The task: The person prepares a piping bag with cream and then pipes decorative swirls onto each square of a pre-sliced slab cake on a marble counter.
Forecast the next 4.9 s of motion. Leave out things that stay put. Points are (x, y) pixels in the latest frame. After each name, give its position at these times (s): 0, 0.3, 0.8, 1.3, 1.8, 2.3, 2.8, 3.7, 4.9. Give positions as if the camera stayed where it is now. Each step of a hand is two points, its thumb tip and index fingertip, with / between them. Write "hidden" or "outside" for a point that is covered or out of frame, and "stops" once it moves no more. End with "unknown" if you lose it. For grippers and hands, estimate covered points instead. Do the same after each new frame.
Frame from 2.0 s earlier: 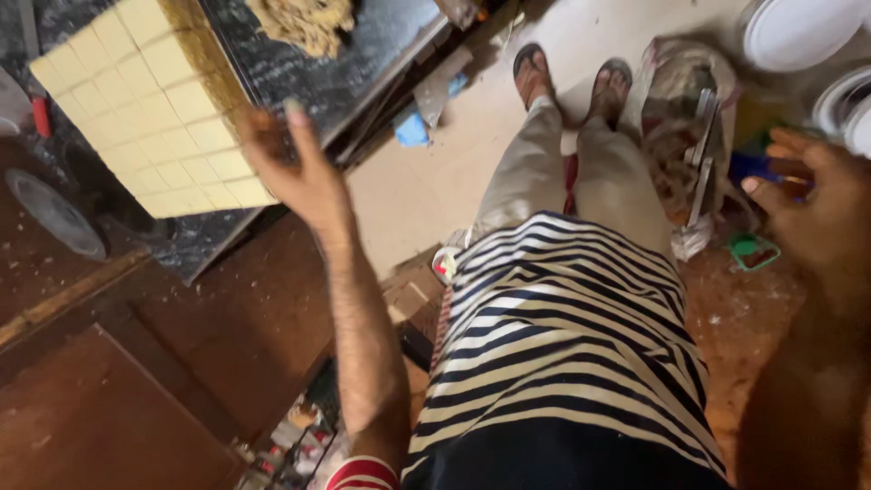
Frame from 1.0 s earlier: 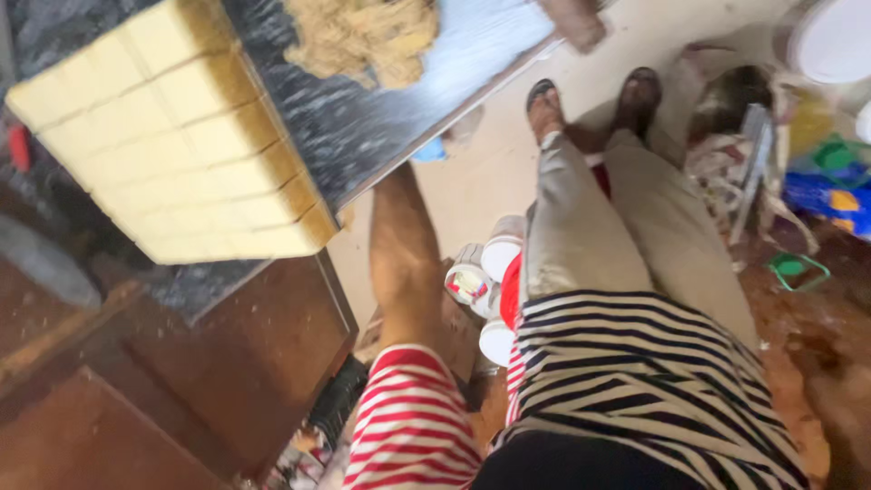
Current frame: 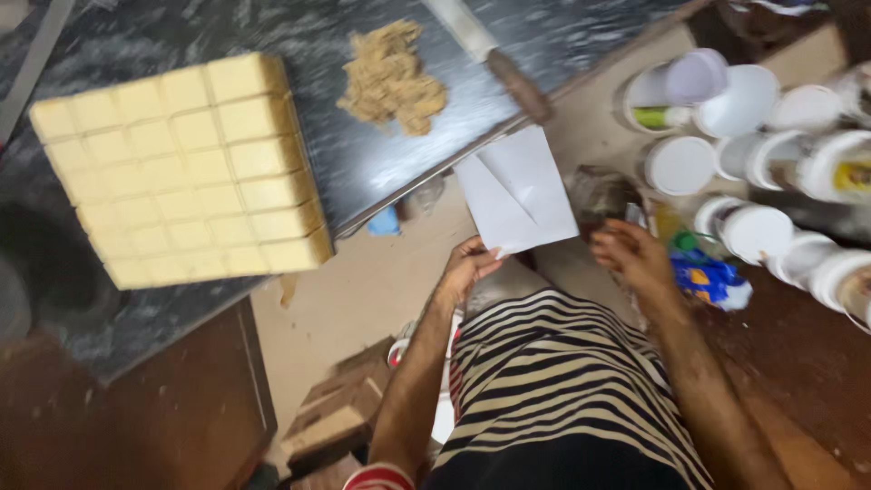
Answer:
white paper piping cone: (517, 193) (469, 206) (429, 250) (469, 218) (516, 181) (713, 276) (865, 332) outside (851, 354)
left hand: (497, 252)/(500, 242) (464, 255)/(465, 242) (449, 300)/(445, 287) (403, 207)/(414, 201) (470, 173)/(473, 161) (682, 261)/(689, 181) (836, 256)/(828, 202) outside (850, 317)/outside
right hand: (606, 239)/(604, 224) (536, 176)/(539, 157) (442, 101)/(442, 87) (460, 115)/(457, 108) (556, 200)/(553, 193) (743, 280)/(733, 262) outside outside outside

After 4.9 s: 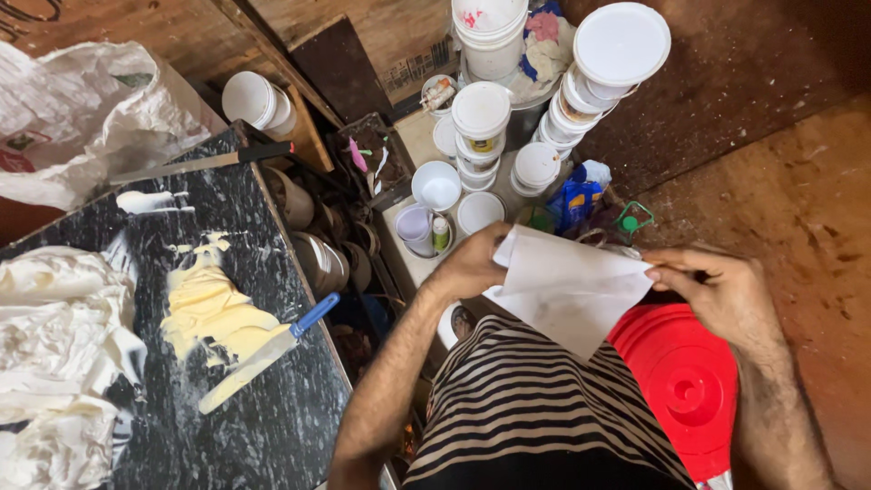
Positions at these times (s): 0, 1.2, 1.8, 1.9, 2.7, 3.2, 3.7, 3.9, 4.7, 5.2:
white paper piping cone: (569, 286) (537, 304) (468, 340) (465, 357) outside (342, 462) (324, 457) outside outside outside
blue-handled palette knife: (269, 353) (269, 353) (269, 353) (269, 353) (235, 367) (214, 257) (290, 303) (297, 307) (271, 314) (302, 331)
left hand: (527, 277)/(527, 231) (499, 300)/(484, 266) (488, 360)/(472, 351) (460, 374)/(445, 373) outside (325, 485)/outside (313, 476)/outside outside outside outside
right hand: (661, 275)/(654, 259) (626, 290)/(617, 278) (532, 344)/(524, 332) (524, 354)/(515, 344) (325, 354)/(322, 343) (298, 264)/(263, 250) (347, 296)/(341, 285) (354, 298)/(348, 295) (357, 306)/(305, 307) (358, 316)/(370, 320)

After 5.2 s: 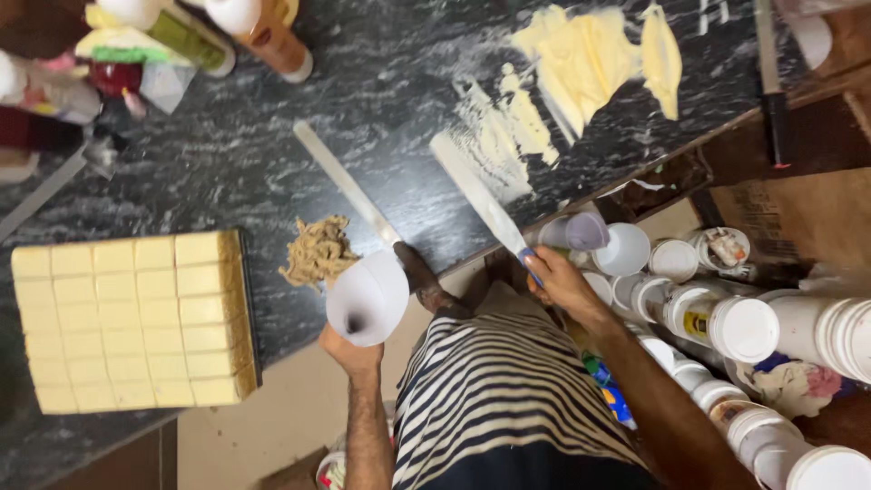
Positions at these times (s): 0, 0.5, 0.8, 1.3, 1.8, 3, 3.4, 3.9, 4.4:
white paper piping cone: (367, 299) (379, 265) (424, 270) (475, 263) (475, 268) (475, 274) (471, 254) (480, 262) (535, 292)
blue-handled palette knife: (491, 214) (658, 129) (643, 123) (574, 166) (653, 120) (606, 149) (584, 182) (698, 248) (622, 271)
left hand: (372, 302)/(360, 298) (380, 289)/(363, 271) (411, 300)/(398, 295) (444, 290)/(430, 291) (444, 294)/(431, 292) (443, 293)/(427, 288) (438, 278)/(424, 276) (442, 267)/(433, 267) (513, 276)/(494, 262)
right hand: (530, 259)/(525, 267) (691, 192)/(689, 165) (679, 184)/(674, 160) (623, 228)/(598, 198) (682, 171)/(681, 143) (651, 191)/(648, 165) (656, 219)/(643, 196) (705, 255)/(671, 229) (706, 270)/(654, 232)

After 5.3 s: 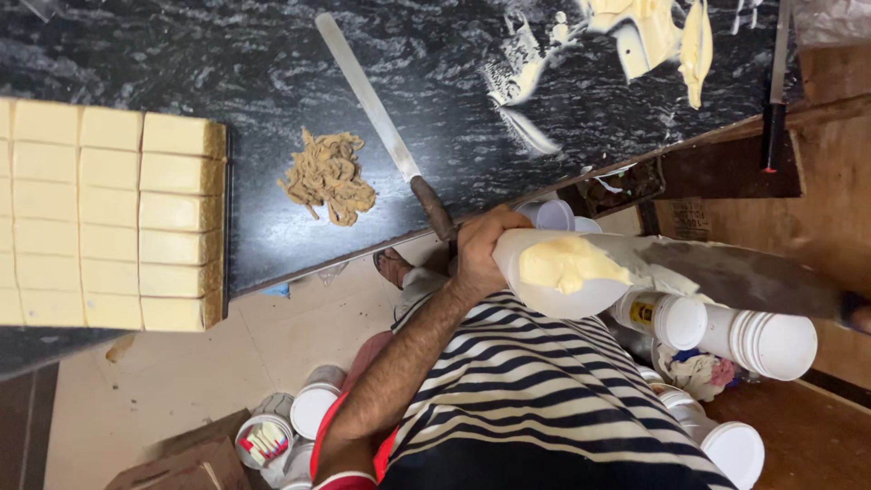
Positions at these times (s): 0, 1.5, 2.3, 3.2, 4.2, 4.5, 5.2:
white paper piping cone: (561, 271) (498, 250) (498, 218) (481, 198) (504, 116) (533, 111) (470, 150)
blue-handled palette knife: (728, 276) (599, 56) (568, 111) (699, 47) outside (633, 177) (626, 114)
left hand: (541, 239)/(526, 226) (520, 260)/(500, 209) (517, 230)/(485, 178) (522, 210)/(510, 165) (499, 132)/(468, 101) (521, 127)/(498, 92) (520, 167)/(477, 109)
right hand: (727, 254)/(707, 210) (610, 123)/(617, 102) (569, 204)/(569, 157) (721, 111)/(723, 75) (869, 156)/(842, 166) (688, 249)/(690, 224) (619, 186)/(627, 149)

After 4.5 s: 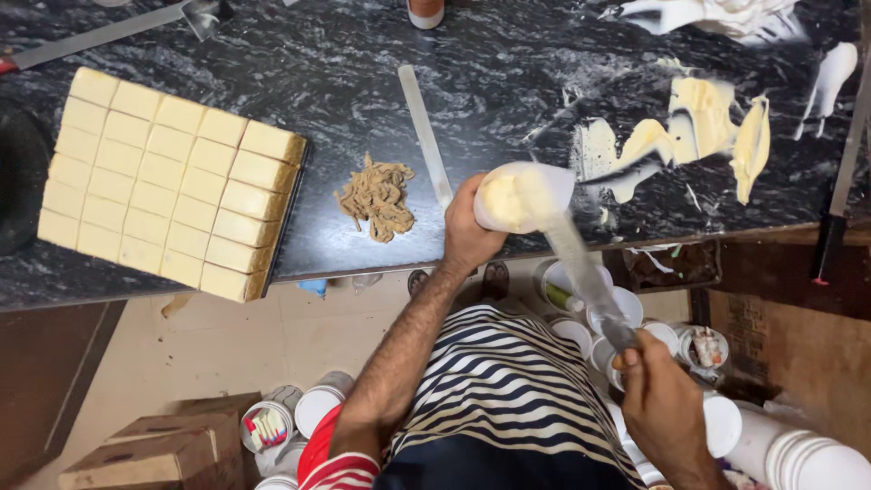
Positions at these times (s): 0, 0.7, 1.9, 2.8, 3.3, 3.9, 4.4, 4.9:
white paper piping cone: (521, 197) (449, 219) (500, 245) (477, 261) (489, 303) (506, 318) (498, 324) (452, 303)
blue-handled palette knife: (585, 276) (605, 218) (588, 146) stops
left hand: (510, 208)/(492, 176) (492, 243)/(459, 187) (517, 278)/(509, 220) (509, 277)/(489, 243) (513, 352)/(526, 294) (529, 352)/(537, 297) (475, 283)/(513, 286) (452, 317)/(436, 291)
right hand: (633, 356)/(641, 333) (595, 281)/(609, 249) (500, 261)/(520, 240) (467, 260)/(483, 247) (492, 292)/(472, 276) (552, 324)/(514, 314) (502, 303)/(487, 295) (455, 257)/(425, 275)

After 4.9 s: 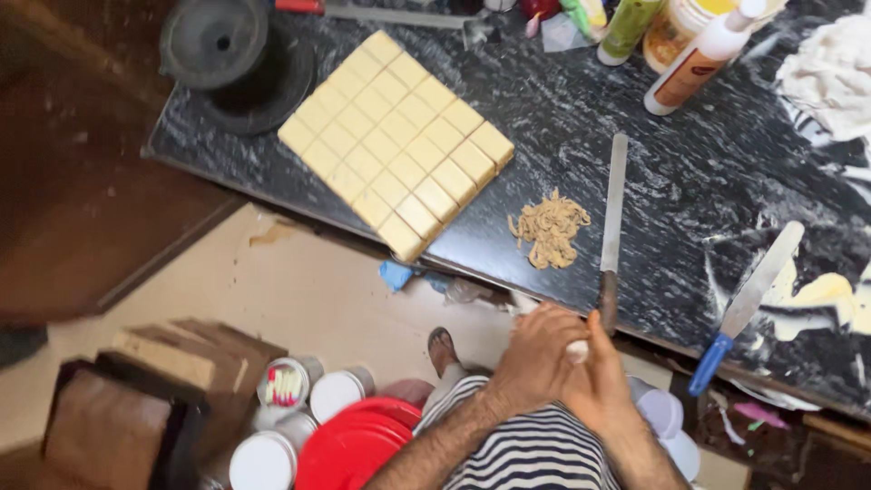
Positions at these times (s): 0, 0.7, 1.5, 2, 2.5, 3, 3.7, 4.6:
white paper piping cone: (574, 351) (480, 369) (487, 385) (432, 373) (457, 310) (572, 249) (738, 254) (729, 252)
left hand: (579, 360)/(583, 330) (509, 363)/(525, 355) (506, 391)/(509, 373) (444, 390)/(465, 367) (490, 295)/(505, 286) (561, 220)/(584, 226) outside (584, 53)/(582, 38)
right hand: (593, 318)/(550, 318) (539, 336)/(537, 320) (521, 378)/(528, 373) (626, 349)/(618, 345) (500, 367)/(542, 313) (572, 251)/(590, 238) (827, 244)/(782, 243) (810, 259)/(765, 263)

